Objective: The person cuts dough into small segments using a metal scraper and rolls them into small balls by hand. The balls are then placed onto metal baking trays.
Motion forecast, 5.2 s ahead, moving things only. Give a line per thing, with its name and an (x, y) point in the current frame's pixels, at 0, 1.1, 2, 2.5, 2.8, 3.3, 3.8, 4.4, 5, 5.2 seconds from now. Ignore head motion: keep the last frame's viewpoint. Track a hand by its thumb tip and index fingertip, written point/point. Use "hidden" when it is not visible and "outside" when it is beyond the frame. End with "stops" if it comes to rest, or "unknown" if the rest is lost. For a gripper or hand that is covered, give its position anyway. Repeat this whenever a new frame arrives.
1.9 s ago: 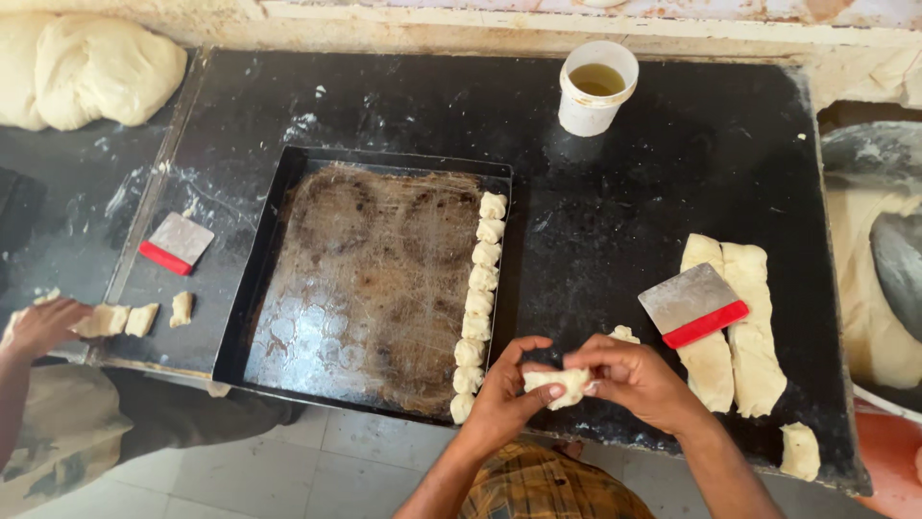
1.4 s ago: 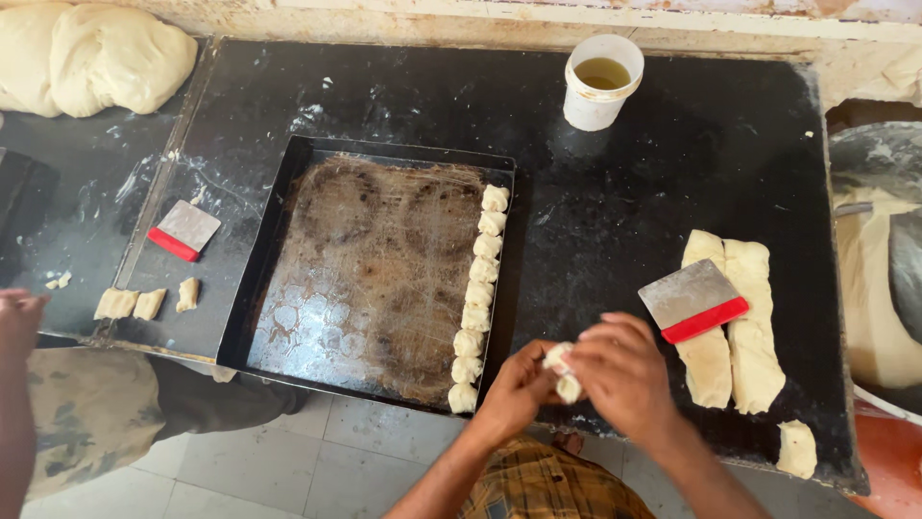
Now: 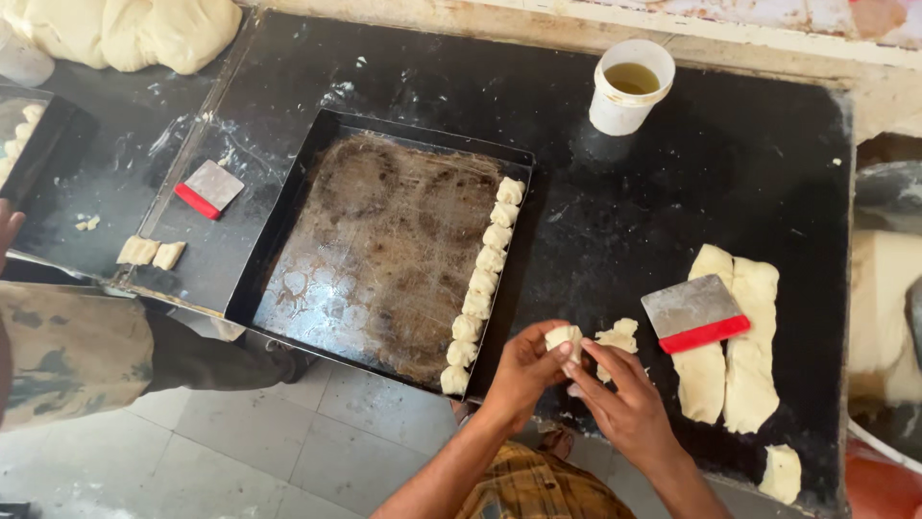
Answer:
dough ball: (563, 342) (515, 318) (459, 343) (430, 356) stops
dough piece: (781, 473) (781, 473) (781, 473) (794, 443) (721, 442) (602, 367) (593, 370) (583, 368) (561, 372) (560, 371)
left hand: (566, 342)/(571, 330) (458, 307)/(484, 288) (453, 317)/(460, 307) (617, 375)/(626, 376) (684, 429)/(686, 405) (602, 361)/(599, 350) (578, 364)/(568, 353) (556, 365)/(551, 352) (526, 368)/(526, 356) (543, 369)/(534, 355)
right hand: (580, 399)/(573, 372) (520, 321)/(509, 299) (665, 323)/(674, 298) (788, 456)/(804, 453) (720, 459)/(744, 419) (614, 398)/(623, 367) (621, 387)/(619, 371) (551, 454)/(568, 375) (502, 449)/(539, 372) (655, 353)/(694, 348)

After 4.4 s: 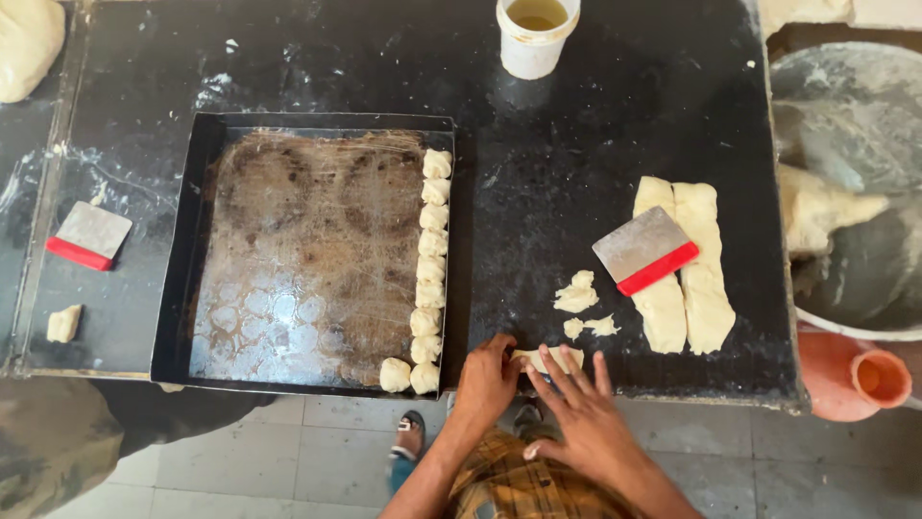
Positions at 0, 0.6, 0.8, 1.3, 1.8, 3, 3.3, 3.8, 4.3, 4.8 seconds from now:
dough piece: (550, 359) (530, 368) (531, 368) (535, 376) (520, 367) (501, 374) (494, 380) (528, 375) (567, 321) (646, 308)
metal scraper with red handle: (645, 251) (645, 251) (645, 251) (638, 251) (603, 413) (704, 347) (703, 286) stops
left hand: (520, 357)/(512, 344) (490, 368)/(487, 354) (508, 365)/(496, 352) (508, 348)/(502, 353) (508, 373)/(499, 351) (495, 366)/(511, 361) (492, 374)/(501, 358) (529, 376)/(526, 361) (561, 323)/(563, 309) (617, 301)/(624, 290)
right hand: (531, 449)/(534, 366) (480, 457)/(505, 369) (615, 327)/(651, 315) (641, 254)/(681, 259) (621, 406)/(625, 392) (700, 347)/(729, 332) (617, 333)/(636, 322) (594, 331)/(589, 315) (597, 351)/(580, 325) (665, 332)/(672, 292)

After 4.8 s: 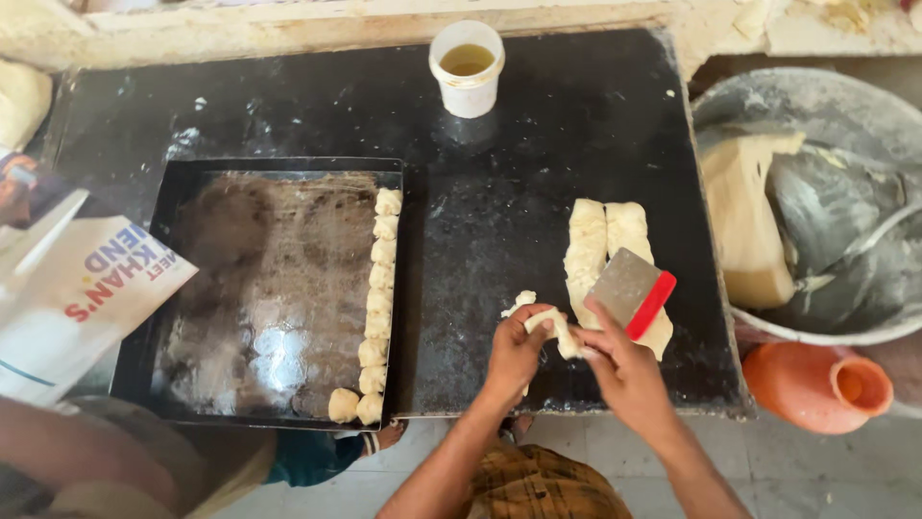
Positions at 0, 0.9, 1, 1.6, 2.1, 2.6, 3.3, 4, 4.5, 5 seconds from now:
dough piece: (556, 329) (641, 380) (671, 386) (698, 398) (657, 388) (470, 368) (560, 319) (610, 352) (570, 353) (374, 358)
left hand: (549, 324)/(555, 314) (624, 384)/(640, 361) (646, 388)/(657, 366) (709, 407)/(707, 379) (640, 383)/(642, 361) (475, 375)/(466, 353) (564, 326)/(562, 295) (614, 360)/(616, 331) (574, 356)/(574, 328) (345, 416)/(337, 391)
right hand: (588, 351)/(591, 313) (646, 409)/(643, 388) (665, 419)/(667, 392) (707, 395)/(683, 373) (666, 397)/(657, 372) (559, 342)/(552, 331) (616, 344)/(611, 308) (624, 388)/(617, 360) (575, 343)/(543, 312) (391, 356)/(373, 353)

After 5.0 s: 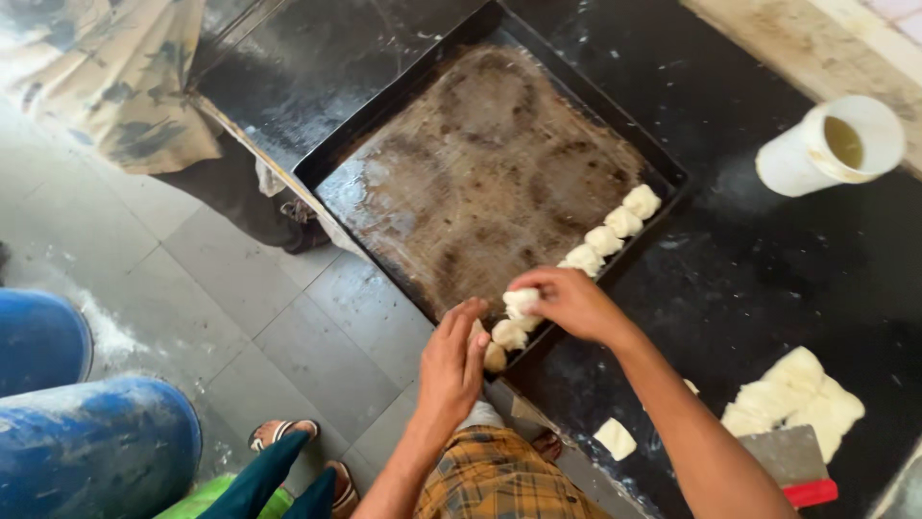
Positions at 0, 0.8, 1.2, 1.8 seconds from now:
small square dough piece: (615, 438) (625, 442) (596, 431) (629, 388)
left hand: (489, 338)/(484, 305) (614, 421)/(617, 407) (593, 428)/(594, 422) (623, 394)/(624, 380)
right hand: (529, 309)/(516, 292) (624, 463)/(636, 456) (674, 416)/(704, 399) (701, 438)/(719, 396)

